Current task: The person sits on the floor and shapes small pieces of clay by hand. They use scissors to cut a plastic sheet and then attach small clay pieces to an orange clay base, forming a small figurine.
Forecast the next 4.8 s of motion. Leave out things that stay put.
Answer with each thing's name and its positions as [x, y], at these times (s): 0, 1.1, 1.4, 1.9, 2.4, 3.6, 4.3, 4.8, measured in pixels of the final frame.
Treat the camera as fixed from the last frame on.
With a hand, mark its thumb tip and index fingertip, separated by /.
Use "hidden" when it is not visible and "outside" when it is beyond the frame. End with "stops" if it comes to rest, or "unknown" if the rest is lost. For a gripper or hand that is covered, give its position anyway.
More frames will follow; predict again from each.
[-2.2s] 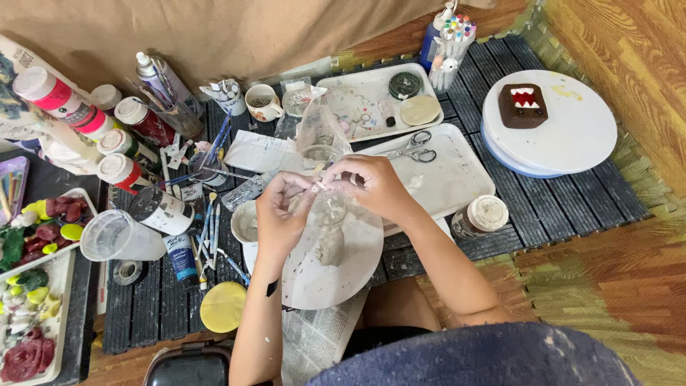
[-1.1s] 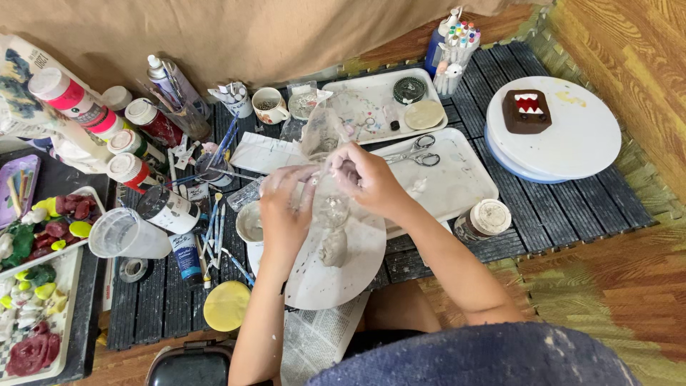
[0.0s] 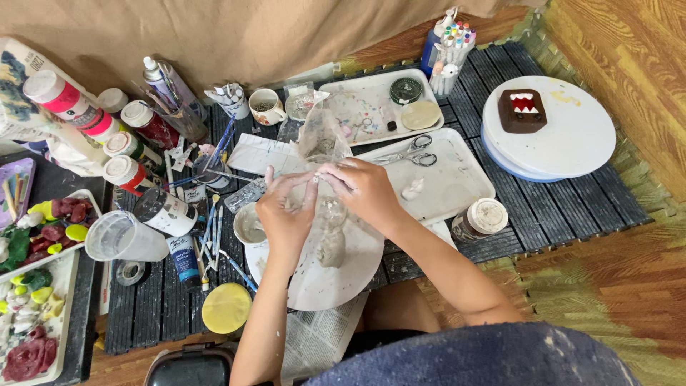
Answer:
orange clay figurine: hidden hidden hidden hidden [385, 196] [363, 246] [336, 245] [328, 256]
left hand: [314, 183]/[312, 177] [319, 177]/[316, 169] [317, 175]/[314, 169] [317, 177]/[314, 170] [321, 193]/[323, 186] [362, 260]/[357, 235] [341, 253]/[331, 239] [334, 261]/[317, 250]
right hand: [325, 179]/[323, 169] [333, 178]/[325, 165] [337, 179]/[330, 166] [340, 170]/[332, 161] [373, 161]/[368, 155] [377, 248]/[366, 226] [357, 241]/[346, 226] [359, 242]/[352, 237]

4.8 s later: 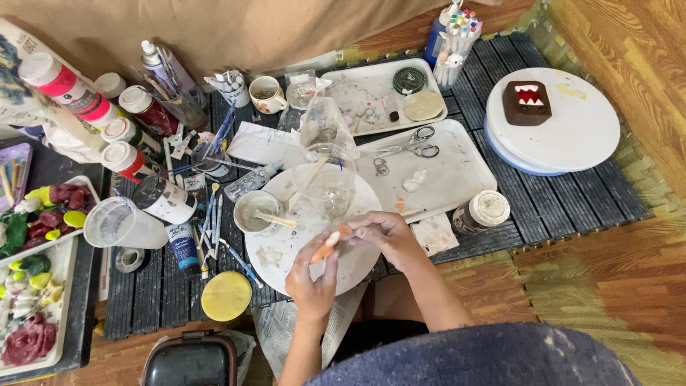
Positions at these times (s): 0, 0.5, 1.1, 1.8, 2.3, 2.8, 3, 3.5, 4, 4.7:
orange clay figurine: [329, 244] [324, 251] [318, 260] [279, 264] [266, 271] stops
small white and orange clay bit: hidden hidden hidden [358, 224] [348, 221] [324, 168] [323, 167] [321, 162] stops
left hand: [334, 250]/[317, 239] [338, 254]/[320, 239] [328, 265]/[314, 254] [291, 258]/[281, 251] [343, 230]/[339, 218] [319, 177]/[313, 163] [319, 177]/[315, 162] [322, 173]/[316, 155] [311, 167]/[313, 156] [319, 169]/[321, 153]
right hand: [360, 232]/[353, 227] [348, 247]/[347, 239] [335, 256]/[336, 248] [360, 224]/[361, 210] [358, 222]/[358, 216] [333, 178]/[329, 166] [333, 173]/[330, 164] [330, 166]/[328, 156] [330, 160]/[331, 152] [335, 157]/[337, 153]

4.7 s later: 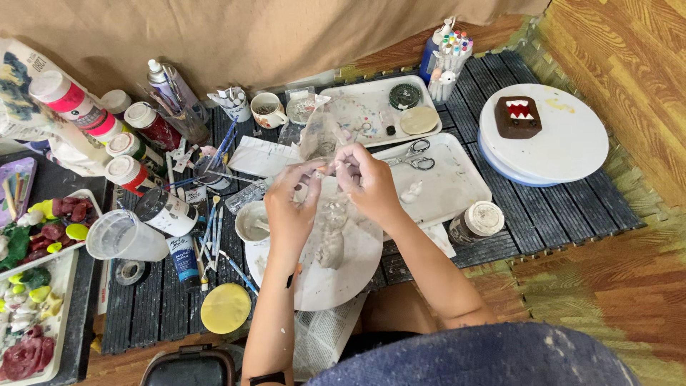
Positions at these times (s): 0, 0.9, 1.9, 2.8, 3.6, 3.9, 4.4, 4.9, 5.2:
left hand: [319, 178]/[321, 163] [318, 179]/[318, 169] [322, 187]/[316, 176] [324, 190]/[324, 181] [321, 187]/[323, 179] [320, 188]/[321, 172] [318, 185]/[318, 173] [320, 191]/[321, 171] [327, 196]/[328, 183]
right hand: [334, 167]/[336, 162] [379, 177]/[375, 164] [332, 172]/[329, 166] [338, 183]/[332, 173] [337, 179]/[336, 174] [334, 180]/[333, 176] [341, 172]/[341, 171] [386, 183]/[386, 171] [342, 191]/[338, 177]

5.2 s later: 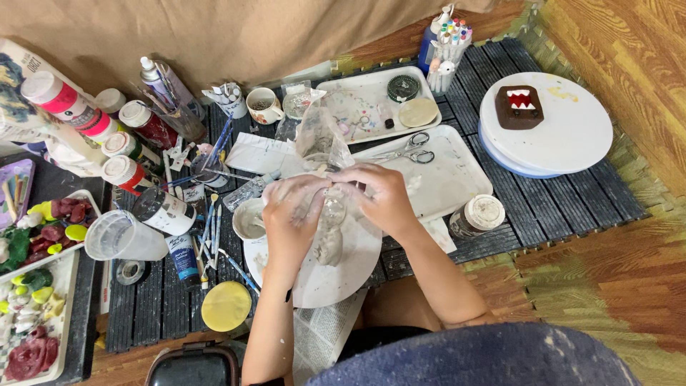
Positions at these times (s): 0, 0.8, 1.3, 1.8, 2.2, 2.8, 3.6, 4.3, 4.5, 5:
small white and orange clay bit: [327, 180] [321, 183] [325, 186] [324, 191] [333, 184] [332, 182] [330, 197] [331, 203] [328, 200] [339, 196]
left hand: [324, 195]/[325, 181] [316, 190]/[313, 188] [323, 191]/[319, 182] [322, 193]/[318, 188] [301, 188]/[296, 179] [326, 193]/[324, 181] [325, 202]/[320, 195] [331, 208]/[325, 199] [326, 207]/[321, 199] [335, 206]/[329, 197]
right hand: [340, 190]/[335, 175] [332, 183]/[330, 175] [334, 187]/[333, 182] [339, 192]/[332, 186] [333, 187]/[333, 182] [336, 184]/[336, 177] [340, 194]/[335, 186] [338, 202]/[341, 195] [339, 193]/[342, 186] [347, 200]/[344, 188]

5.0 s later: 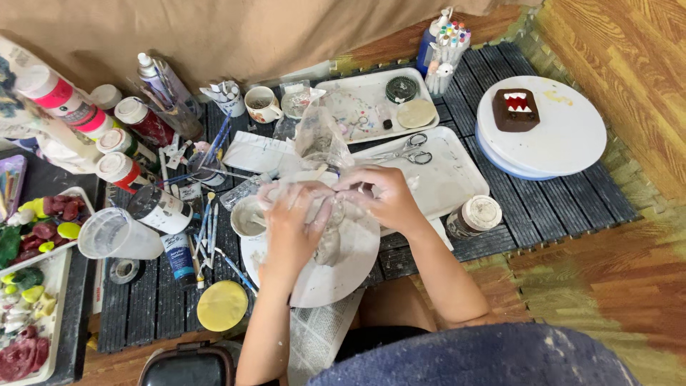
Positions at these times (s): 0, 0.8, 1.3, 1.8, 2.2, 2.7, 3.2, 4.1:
orange clay figurine: hidden [268, 274] [264, 266] [294, 211] [296, 186] [275, 187] [288, 203] [294, 177]
left hand: [331, 202]/[325, 194] [281, 289]/[250, 266] [284, 271]/[262, 253] [309, 216]/[287, 196] [309, 183]/[291, 168] [277, 187]/[265, 166] [317, 214]/[284, 181] [312, 180]/[294, 164]
right hand: [343, 196]/[340, 184] [375, 200]/[367, 197] [308, 263]/[306, 251] [322, 201]/[327, 196] [320, 179]/[325, 170] [374, 162]/[375, 163] [374, 176]/[372, 170] [313, 174]/[310, 158]

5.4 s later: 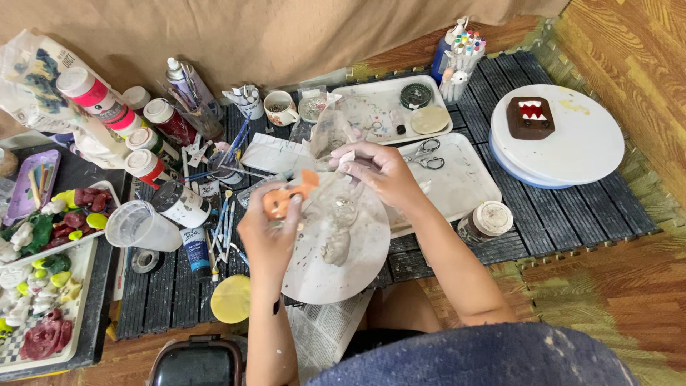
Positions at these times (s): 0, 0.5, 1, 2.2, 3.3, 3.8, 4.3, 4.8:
orange clay figurine: [286, 198] [272, 276] [289, 259] stops
small white clay piece: [346, 160] [320, 164] [320, 170] [314, 176] [316, 176] [312, 167] [315, 174] [312, 164]
left hand: [295, 201]/[281, 189] [278, 274]/[267, 267] [294, 257]/[285, 251] stops
right hand: [345, 168]/[339, 158] [340, 175]/[319, 167] [342, 181]/[328, 181] [338, 185]/[325, 184] [337, 188]/[326, 184] [335, 177]/[324, 177] [339, 184]/[329, 182] [340, 180]/[325, 174]

